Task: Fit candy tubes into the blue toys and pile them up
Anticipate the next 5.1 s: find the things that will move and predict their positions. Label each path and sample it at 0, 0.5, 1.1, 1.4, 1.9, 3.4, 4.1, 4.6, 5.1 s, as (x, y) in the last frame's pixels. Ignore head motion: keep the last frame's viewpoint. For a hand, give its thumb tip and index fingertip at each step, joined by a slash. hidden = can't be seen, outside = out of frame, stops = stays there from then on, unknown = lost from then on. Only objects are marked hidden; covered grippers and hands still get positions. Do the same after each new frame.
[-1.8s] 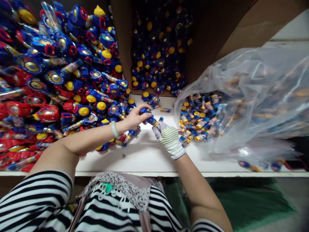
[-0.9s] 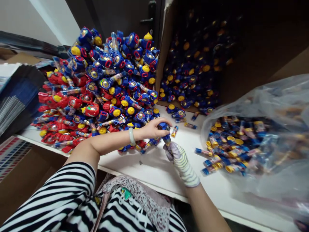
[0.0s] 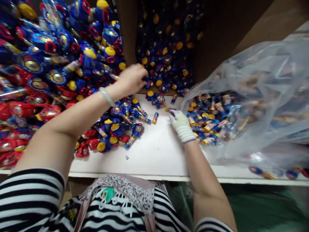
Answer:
blue plastic toy: (159, 100) (159, 102) (148, 105) (147, 114) (140, 115) hidden hidden hidden hidden
candy tube: (169, 110) (166, 115) (160, 119) (155, 128) (148, 130) hidden hidden hidden hidden
blue plastic toy: hidden hidden hidden hidden hidden (158, 108) (147, 120) (137, 120) (74, 96)
candy tube: (155, 118) (155, 118) hidden hidden hidden (170, 116) (158, 129) (145, 129) hidden
left hand: (144, 83)/(145, 75) (157, 107)/(163, 97) (153, 107)/(152, 100) (153, 118)/(152, 107) (147, 119)/(147, 107) (158, 112)/(163, 105) (147, 123)/(152, 122) (135, 124)/(143, 123) (94, 102)/(95, 94)
right hand: (169, 115)/(168, 112) (163, 117)/(165, 113) (157, 121)/(158, 116) (153, 125)/(149, 128) (150, 125)/(148, 133) (171, 117)/(174, 115) (154, 130)/(156, 132) (141, 129)/(139, 131) (179, 127)/(176, 123)

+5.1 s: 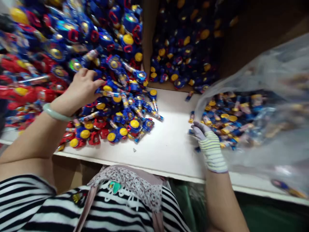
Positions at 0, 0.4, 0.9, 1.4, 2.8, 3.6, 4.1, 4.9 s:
blue plastic toy: hidden hidden (183, 91) (179, 92) (163, 126) (160, 137) (86, 89) hidden
candy tube: (189, 96) (190, 99) (192, 104) (194, 111) (174, 139) (168, 149) (105, 89) hidden
left hand: (110, 93)/(111, 85) (191, 91)/(196, 87) (180, 96)/(187, 87) (184, 98)/(186, 88) (161, 133)/(169, 125) (159, 143)/(167, 137) (96, 93)/(92, 76) (171, 91)/(173, 83)
right hand: (195, 127)/(191, 123) (193, 124)/(192, 119) (191, 99)/(189, 96) (192, 113)/(192, 108) (168, 136)/(170, 136) (163, 145)/(161, 147) (188, 135)/(185, 131) (188, 133)/(187, 130)

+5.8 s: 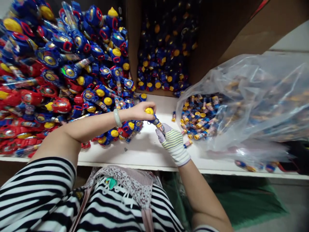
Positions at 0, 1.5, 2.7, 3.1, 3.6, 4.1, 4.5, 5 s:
blue plastic toy: (151, 115) (139, 124) hidden hidden hidden hidden hidden hidden
candy tube: (161, 128) (147, 136) hidden hidden hidden hidden hidden hidden
blue plastic toy: hidden hidden (153, 84) (155, 94) (141, 117) (141, 117) (143, 120) (132, 122)
candy tube: (174, 116) (174, 116) (174, 116) (168, 119) (159, 126) (157, 128) (151, 134) (140, 134)
left hand: (153, 118)/(153, 114) (143, 126)/(142, 124) (156, 94)/(155, 84) (157, 90)/(159, 90) (145, 113)/(145, 111) (147, 113)/(146, 112) (149, 121)/(149, 119) (135, 122)/(137, 119)
right hand: (157, 129)/(158, 126) (141, 136)/(144, 138) (172, 118)/(175, 115) (164, 120)/(165, 117) (156, 129)/(156, 122) (153, 129)/(154, 124) (149, 130)/(145, 136) (142, 133)/(136, 130)

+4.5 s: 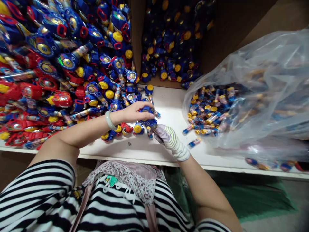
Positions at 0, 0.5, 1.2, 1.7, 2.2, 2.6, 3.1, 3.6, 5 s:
blue plastic toy: (147, 115) (135, 117) hidden hidden hidden hidden hidden hidden hidden
candy tube: (155, 130) (141, 129) hidden hidden hidden hidden hidden hidden hidden
blue plastic toy: hidden hidden hidden (165, 84) (160, 122) (153, 125) (147, 132) (141, 130) hidden
candy tube: (188, 130) (188, 130) (188, 130) (185, 125) (180, 124) (170, 131) (157, 138) (153, 138) hidden
candy tube: (195, 142) (195, 142) (195, 142) (195, 142) (195, 142) (195, 142) (195, 142) (195, 142) (189, 133)
left hand: (155, 117)/(154, 113) (139, 117)/(141, 114) (154, 91)/(156, 88) (170, 86)/(168, 79) (166, 117)/(169, 118) (158, 119)/(160, 121) (154, 126)/(156, 130) (148, 123)/(151, 128) unknown
right hand: (154, 125)/(149, 131) (146, 128)/(140, 125) (188, 137)/(183, 130) (184, 129)/(183, 125) (180, 126)/(181, 120) (165, 133)/(164, 126) (154, 137)/(152, 140) (148, 139)/(151, 139) (187, 134)/(186, 130)

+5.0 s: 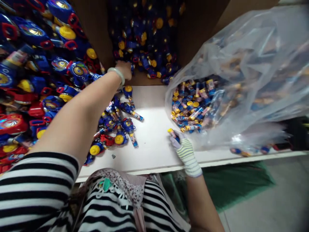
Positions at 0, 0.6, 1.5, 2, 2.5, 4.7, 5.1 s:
blue plastic toy: hidden (127, 134) (121, 140) (103, 151) (70, 155) hidden hidden
candy tube: (174, 135) (143, 143) (127, 155) (115, 165) hidden hidden hidden
striped work glove: hidden hidden hidden hidden hidden (123, 178) (98, 137)
right hand: (171, 137)/(171, 132) (142, 141)/(144, 135) (131, 144)/(129, 153) (118, 150)/(119, 157) unknown

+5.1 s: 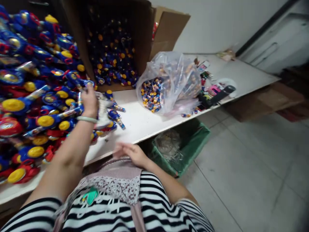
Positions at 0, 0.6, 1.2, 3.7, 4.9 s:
striped work glove: (100, 111) (175, 120) (207, 90) hidden hidden
left hand: (97, 83)/(97, 95) (143, 103)/(141, 102) (152, 112)/(149, 114) (164, 108)/(170, 102) unknown
right hand: (125, 142)/(119, 144) (180, 113)/(183, 109) (218, 87)/(228, 82) (176, 98)/(174, 101) unknown

